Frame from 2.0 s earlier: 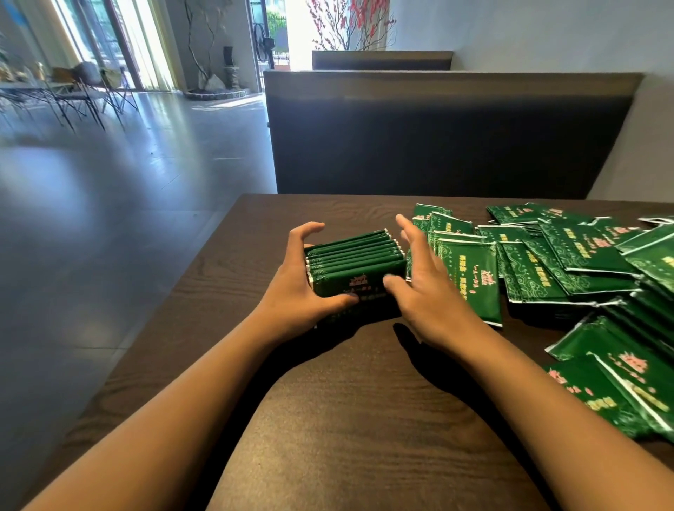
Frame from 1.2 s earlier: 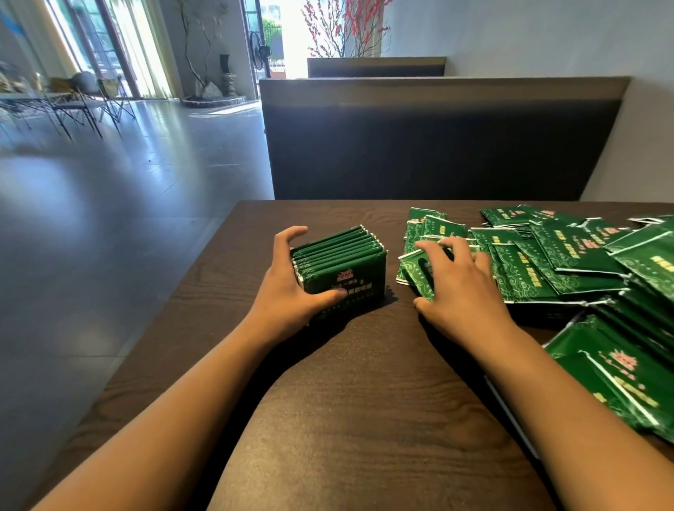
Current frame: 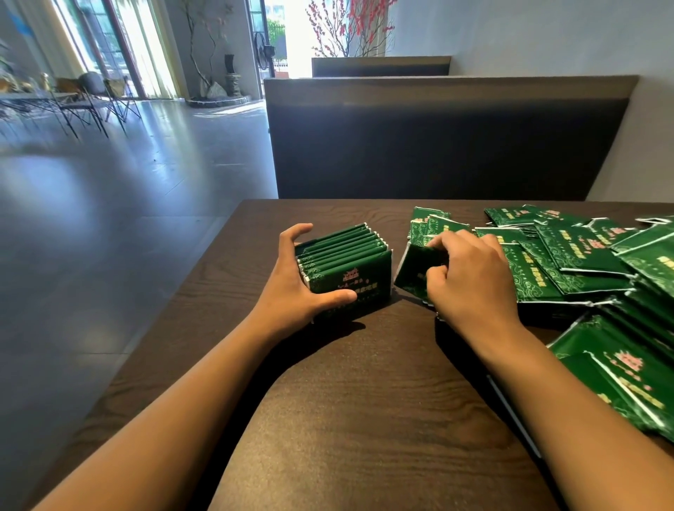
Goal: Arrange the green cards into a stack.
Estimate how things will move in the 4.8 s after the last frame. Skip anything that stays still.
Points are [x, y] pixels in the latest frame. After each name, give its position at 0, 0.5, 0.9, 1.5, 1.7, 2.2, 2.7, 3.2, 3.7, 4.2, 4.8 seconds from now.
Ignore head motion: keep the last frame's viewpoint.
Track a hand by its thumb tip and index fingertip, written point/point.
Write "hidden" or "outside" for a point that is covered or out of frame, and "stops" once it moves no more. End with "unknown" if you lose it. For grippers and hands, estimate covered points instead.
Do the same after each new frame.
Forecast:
thick stack of green packets: [345, 270] [343, 264] [344, 260] [348, 267] [348, 267] [348, 267] [347, 266] [340, 264] [337, 259] [342, 261] [346, 265]
green packet: [425, 274] [383, 289] [355, 293] hidden hidden hidden hidden hidden hidden hidden hidden
green packet: hidden [468, 283] [468, 283] [442, 268] [424, 275] [422, 270] [422, 255] [404, 255] [388, 268] [369, 286] [361, 290]
left hand: [352, 300]/[316, 226] [365, 309]/[322, 226] [353, 305]/[327, 230] [345, 295]/[319, 231] [346, 295]/[320, 231] [346, 295]/[320, 230] [344, 293]/[318, 231] [344, 294]/[317, 231] [356, 303]/[317, 228] stops
right hand: [443, 268]/[431, 252] [386, 277]/[375, 250] [356, 287]/[350, 273] [417, 293]/[413, 256] [405, 294]/[412, 253] [409, 296]/[416, 224] [407, 278]/[433, 202] [382, 285]/[410, 202] [404, 275]/[399, 224] [368, 289]/[357, 257] [377, 293]/[369, 231]

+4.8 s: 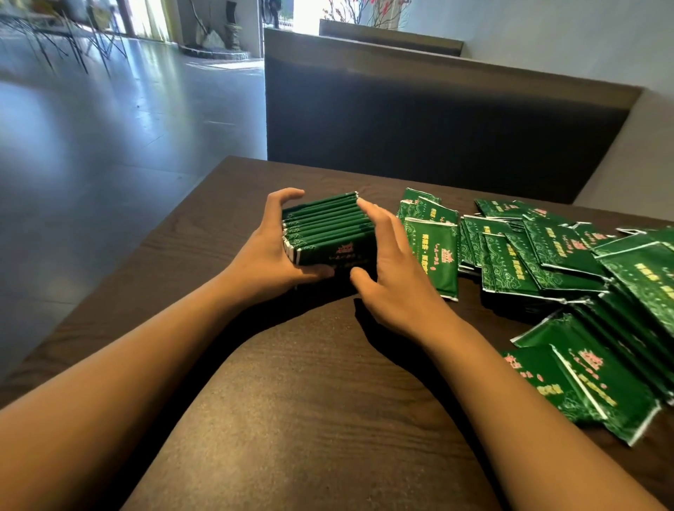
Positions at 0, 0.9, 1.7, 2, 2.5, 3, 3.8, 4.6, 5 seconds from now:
thick stack of green packets: [329, 234] [332, 236] [327, 233] [326, 234] [327, 236] [339, 252] [341, 253] [339, 259] [338, 262]
green packet: [434, 256] [413, 252] [409, 216] [391, 248] [360, 270] [344, 273] hidden hidden hidden
left hand: [330, 275]/[307, 195] [327, 271]/[305, 197] [323, 261]/[295, 191] [323, 263]/[298, 192] [342, 276]/[308, 190] [313, 277]/[311, 193] [334, 283]/[310, 188] [322, 289]/[320, 203] [324, 290]/[319, 199]
right hand: [357, 267]/[356, 201] [404, 275]/[417, 216] [390, 247]/[426, 167] [376, 242]/[413, 168] [377, 257]/[361, 196] [388, 228]/[398, 186] [382, 260]/[384, 188] [366, 276]/[387, 192] [370, 282]/[382, 203]

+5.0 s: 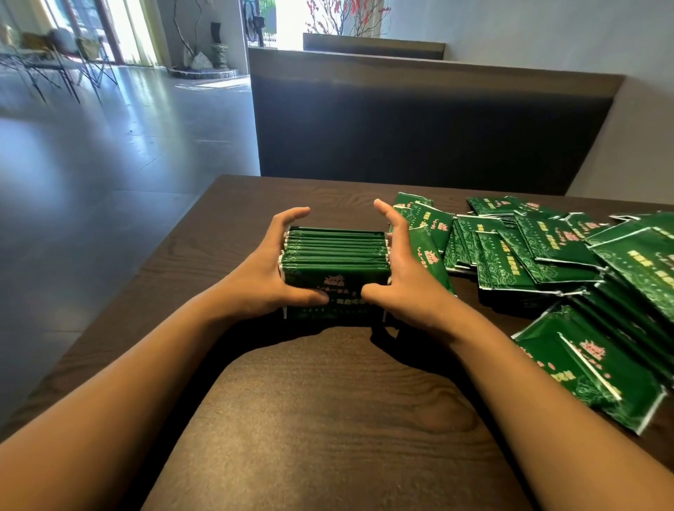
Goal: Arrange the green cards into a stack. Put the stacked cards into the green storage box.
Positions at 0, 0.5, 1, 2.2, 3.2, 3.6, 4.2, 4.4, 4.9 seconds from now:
thick stack of green packets: [335, 272] [334, 271] [330, 272] outside outside hidden hidden hidden hidden
left hand: [323, 301]/[312, 211] [312, 296]/[311, 240] [307, 300]/[302, 248] outside outside unknown
right hand: [367, 290]/[373, 211] [349, 300]/[375, 206] [352, 301]/[354, 214] outside outside outside outside outside outside

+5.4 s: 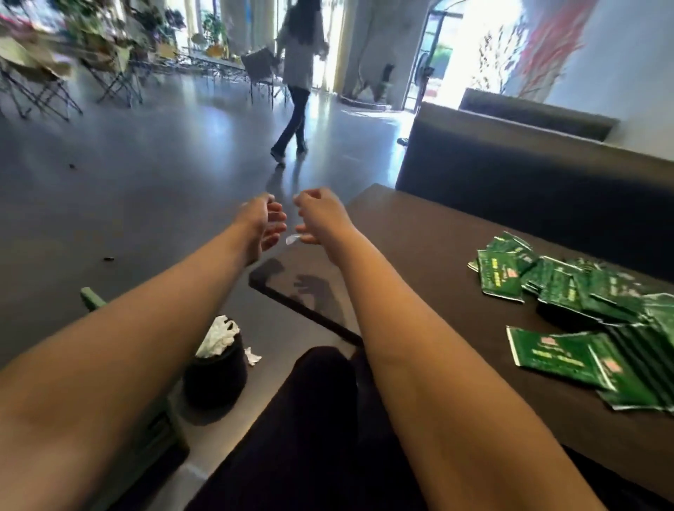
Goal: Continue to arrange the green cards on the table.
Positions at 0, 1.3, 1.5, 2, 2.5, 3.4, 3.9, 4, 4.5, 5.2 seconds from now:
thin stack of green packets: [500, 274] [444, 230] [446, 234] [444, 234] [442, 232] [456, 239] [446, 233] [447, 234] [445, 234] [442, 233]
green packet: hidden [499, 244] [505, 246] [499, 252] [498, 249] [460, 252] hidden hidden hidden hidden
left hand: [274, 201]/[284, 211] [437, 234]/[436, 223] [434, 236]/[435, 228] [432, 236]/[433, 226] [430, 233]/[432, 223] [447, 247]/[451, 229] [442, 236]/[437, 224] [445, 236]/[438, 226] [443, 236]/[438, 221] [431, 229]/[431, 222]
right hand: [298, 198]/[296, 203] [479, 255]/[496, 238] [470, 268]/[487, 252] [469, 262]/[489, 253] [480, 271]/[511, 231] [467, 255]/[477, 223] [483, 259]/[496, 241] [478, 266]/[488, 255] [476, 265]/[506, 247] [518, 242]/[522, 237]

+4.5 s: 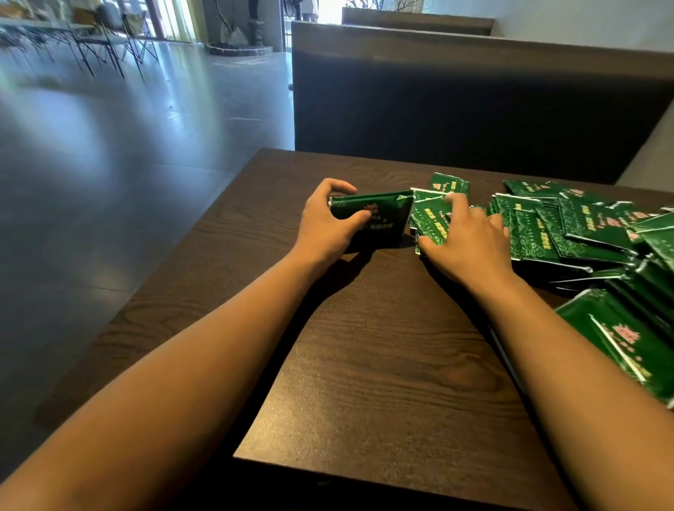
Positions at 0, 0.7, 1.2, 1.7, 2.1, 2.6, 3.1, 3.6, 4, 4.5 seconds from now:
thin stack of green packets: [371, 219] [366, 219] [390, 224] [372, 218] [371, 215] [367, 214] [360, 211] [390, 220] [387, 226] [373, 217]
green packet: [436, 215] [447, 193] [393, 233] hidden hidden hidden hidden hidden hidden hidden
green packet: hidden [425, 211] [425, 211] [425, 211] [433, 219] [435, 211] [463, 206] [396, 233] [395, 235] hidden
left hand: [366, 212]/[354, 192] [348, 206]/[344, 196] [377, 233]/[366, 208] [363, 219]/[348, 188] [358, 219]/[343, 190] [352, 213]/[339, 189] [341, 208]/[333, 188] [384, 205]/[372, 196] [374, 226]/[366, 187] [365, 223]/[353, 186]
right hand: [420, 238]/[450, 202] [472, 199]/[474, 188] [399, 239]/[410, 179] [428, 207]/[440, 178] [413, 236]/[433, 231] [428, 244]/[447, 177] [494, 202]/[500, 177] [411, 231]/[430, 183] [406, 238]/[414, 197] [427, 240]/[449, 222]

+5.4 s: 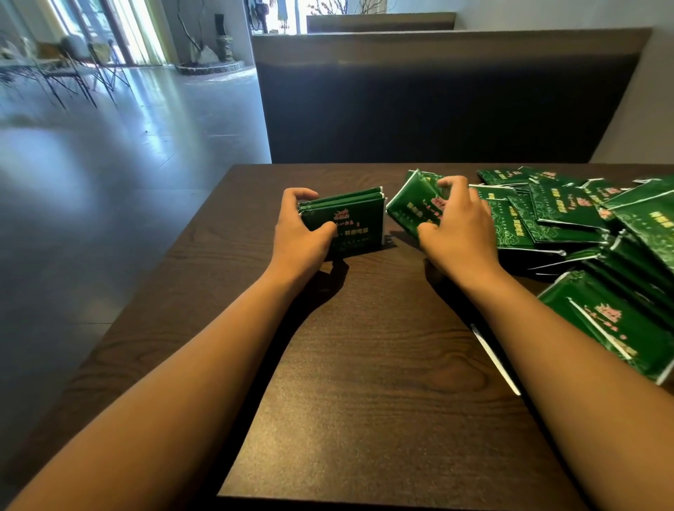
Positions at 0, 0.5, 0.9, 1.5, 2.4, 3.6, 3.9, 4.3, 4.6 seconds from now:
thin stack of green packets: [343, 223] [347, 226] [354, 220] [363, 230] [334, 209] [331, 215] [338, 216] [332, 215] [359, 216]
green packet: [419, 204] [428, 188] [360, 231] [355, 232] hidden hidden hidden hidden hidden
green packet: [430, 178] [430, 178] [430, 178] [430, 178] [398, 198] [404, 211] [404, 220] [423, 196] [374, 236]
left hand: [328, 227]/[315, 198] [330, 223]/[321, 205] [346, 203]/[337, 204] [350, 238]/[336, 194] [326, 225]/[302, 191] [326, 225]/[301, 192] [331, 229]/[309, 194] [329, 226]/[307, 193] [338, 212]/[340, 204]
right hand: [428, 226]/[441, 188] [458, 195]/[452, 184] [385, 234]/[381, 201] [387, 238]/[385, 183] [377, 229]/[395, 209] [415, 217]/[417, 208] [394, 229]/[415, 203] [448, 195]/[458, 177] [398, 236]/[408, 228]

